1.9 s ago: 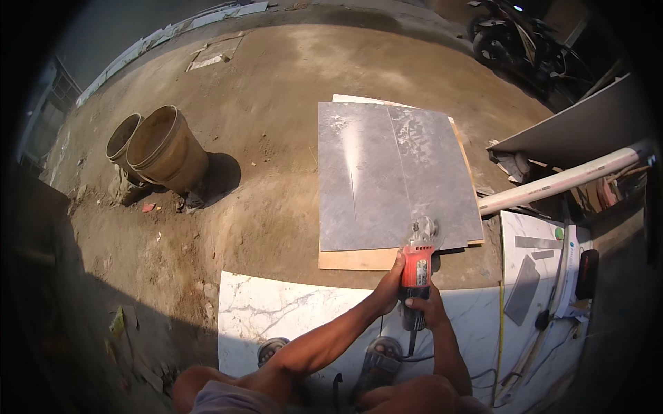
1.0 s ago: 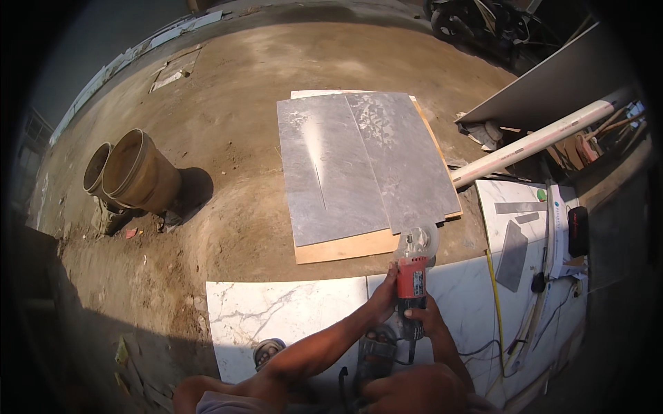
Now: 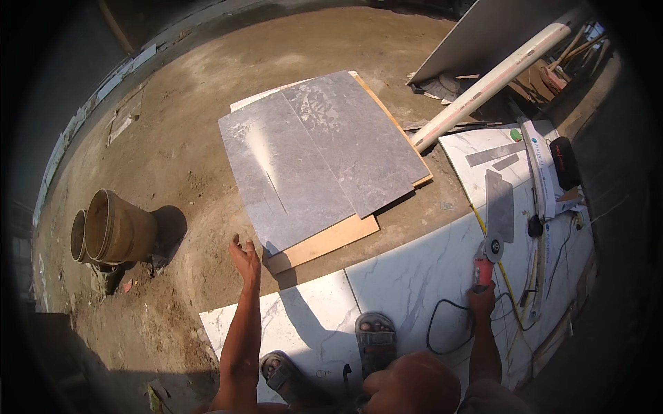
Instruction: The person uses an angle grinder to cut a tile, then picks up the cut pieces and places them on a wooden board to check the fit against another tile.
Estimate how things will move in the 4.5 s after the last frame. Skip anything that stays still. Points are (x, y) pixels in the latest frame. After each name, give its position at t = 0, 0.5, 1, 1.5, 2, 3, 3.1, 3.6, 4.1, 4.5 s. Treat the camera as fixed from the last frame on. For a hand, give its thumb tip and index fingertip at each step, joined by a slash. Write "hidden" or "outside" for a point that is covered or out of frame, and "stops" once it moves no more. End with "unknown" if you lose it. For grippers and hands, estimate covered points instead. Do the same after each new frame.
narrow grey tile piece: (354, 140) (354, 140) (354, 140) (354, 140) (358, 137) (346, 151) (347, 155) (376, 236) (349, 246) (323, 267)
left hand: (249, 241)/(236, 236) (269, 250)/(257, 245) (272, 246)/(260, 239) (274, 246)/(263, 237) (289, 265)/(276, 247) (287, 254)/(273, 241) (290, 250)/(275, 239) (351, 222)/(351, 218) (340, 256)/(332, 240) (337, 296)/(340, 290)
right hand: (472, 292)/(490, 281) (470, 288)/(491, 277) (477, 289)/(496, 277) (413, 266)/(427, 246) (383, 210)/(383, 207) (383, 219)/(385, 215) (387, 225)/(389, 220) (438, 311)/(440, 305) (442, 299)/(438, 299) (442, 250)/(442, 255)

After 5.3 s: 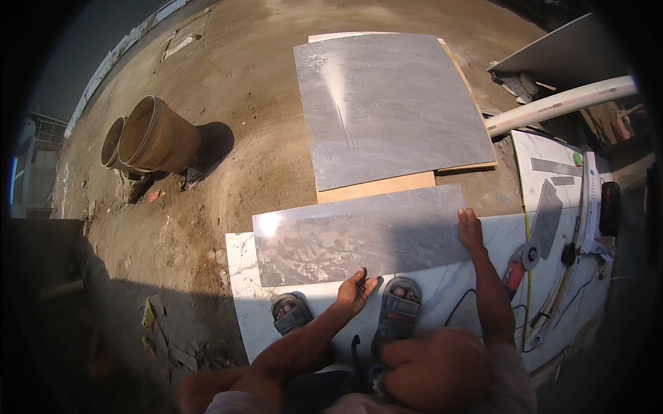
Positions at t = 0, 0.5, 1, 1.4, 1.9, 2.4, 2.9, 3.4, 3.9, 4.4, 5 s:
large square grey tile: (388, 107) (388, 107) (388, 107) (388, 107) (388, 107) (388, 107) (405, 104) (398, 96) (392, 98) stops
left hand: (361, 269)/(366, 273) (366, 269)/(374, 281) (333, 200)/(330, 202) (318, 190)/(301, 177) (324, 195)/(310, 179) (324, 196)/(312, 181) (326, 195)/(314, 181) (331, 196)/(314, 176) (334, 195)/(310, 175) (333, 190)/(307, 173) (322, 187)/(304, 169)
right hand: (460, 211)/(464, 216) (457, 218)/(466, 220) (458, 230)/(460, 231) (453, 231)/(454, 233) (452, 233)/(455, 238) (414, 174)/(430, 169) (415, 176)/(420, 166) (435, 163)/(446, 157) (461, 161)/(459, 159) (461, 164)/(459, 162) (478, 169)/(483, 171)

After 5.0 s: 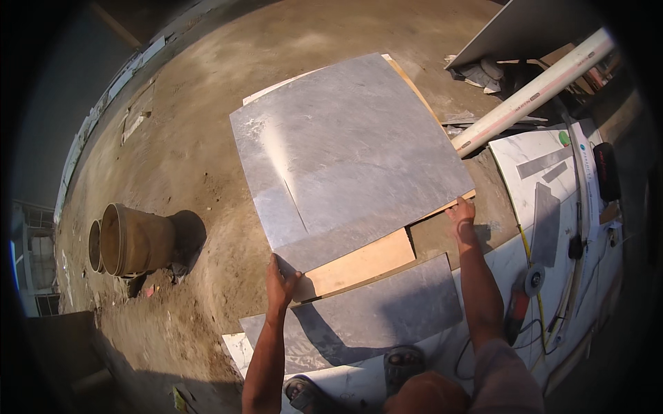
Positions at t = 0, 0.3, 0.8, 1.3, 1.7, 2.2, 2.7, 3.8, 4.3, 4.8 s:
large square grey tile: (349, 158) (350, 157) (347, 157) (349, 154) (350, 169) (359, 190) (360, 163) (347, 193) (374, 256) (376, 182)
left hand: (298, 273)/(276, 256) (285, 265)/(278, 262) (277, 260)/(275, 260) (272, 252)/(274, 259) (277, 268)/(281, 276) (275, 295)/(275, 297) (233, 274)/(238, 261) (205, 285)/(214, 278) (239, 369)/(238, 349) (99, 339)/(126, 354)
right hand: (461, 196)/(466, 194) (463, 184)/(472, 178) (465, 174)/(471, 176) (468, 169)/(478, 169) (481, 180)/(491, 179) (501, 202)/(503, 208) (536, 151)/(530, 148) (503, 244)/(504, 223) (568, 265)/(563, 244) (644, 181)/(626, 151)

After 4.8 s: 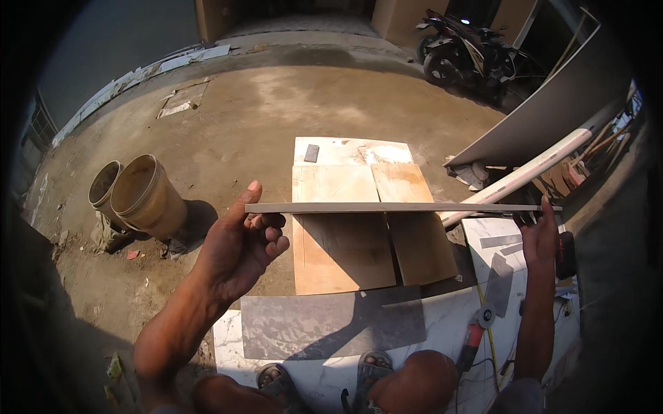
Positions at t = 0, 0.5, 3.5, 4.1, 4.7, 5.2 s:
large square grey tile: (399, 208) (390, 172) (369, 131) (387, 132) (375, 127) (376, 208)
orange-tan wooden board: (414, 226) (414, 226) (411, 239) (414, 235) (403, 184) (403, 184)
left hand: (253, 185)/(274, 204) (297, 166)/(298, 150) (271, 73)/(264, 56) (305, 59)/(302, 60) (322, 81)/(310, 79) (390, 264)/(381, 242)
right hand: (544, 203)/(537, 196) (504, 145)/(513, 151) (439, 246)/(452, 240) (420, 229)/(429, 221) (456, 102)/(457, 106) (458, 186)/(451, 181)

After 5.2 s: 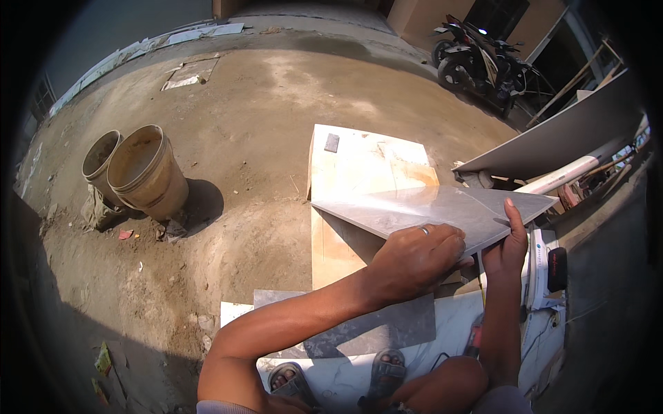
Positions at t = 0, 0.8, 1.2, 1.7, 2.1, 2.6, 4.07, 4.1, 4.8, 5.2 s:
large square grey tile: (440, 212) (434, 251) (439, 254) (416, 251) (387, 251) (402, 248) (398, 247) (398, 248) (382, 238) (382, 236)
left hand: (460, 269)/(457, 248) (335, 213)/(344, 212) (326, 192)/(335, 192) (285, 177)/(287, 177) (249, 213)/(252, 209) (328, 281)/(326, 274) (356, 307)/(367, 305) (354, 307)/(365, 305) (351, 304)/(360, 303) (361, 306)/(365, 305)
right hand: (511, 201)/(500, 194) (494, 277)/(495, 260) (512, 287)/(506, 273) (493, 293)/(481, 285) (455, 279)/(449, 278) (451, 281)/(451, 286) (475, 292)/(463, 288) (474, 295)/(462, 291) (436, 310)/(435, 309) (441, 311)/(438, 307)

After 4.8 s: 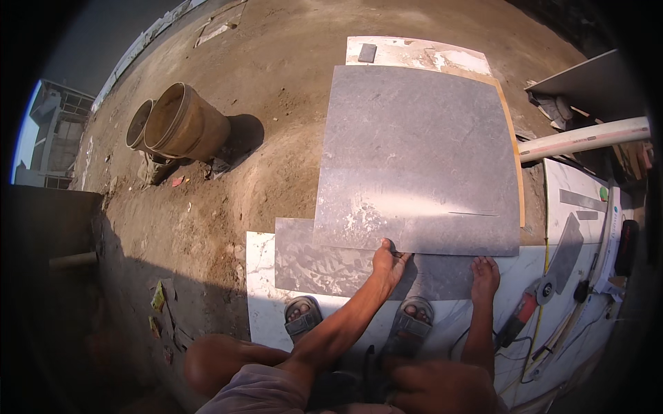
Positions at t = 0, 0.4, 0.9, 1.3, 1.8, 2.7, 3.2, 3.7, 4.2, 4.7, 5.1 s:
narrow grey tile piece: (363, 269) (363, 269) (363, 269) (363, 269) (363, 269) (363, 269) (363, 269) (363, 269) (381, 262) (378, 270) (389, 264)
large square grey tile: (420, 158) (420, 156) (425, 143) (422, 132) stops
left hand: (384, 237)/(396, 236) (397, 240)/(401, 239) (390, 226)/(398, 227) (385, 207)/(390, 205) (377, 198)/(384, 207) (314, 187)/(314, 188) (316, 209)/(309, 214) (332, 208)/(318, 204) (324, 213)/(314, 223) (315, 211)/(307, 225) (332, 172)/(322, 187)
right hand: (486, 259)/(486, 256) (492, 261)/(491, 254) (485, 241)/(482, 237) (476, 227)/(477, 222) (473, 211)/(473, 206) (466, 281)/(480, 267) (462, 278)/(480, 266) (462, 277)/(479, 265) (466, 261)/(481, 249) (456, 259)/(471, 254) (483, 265)/(495, 265)

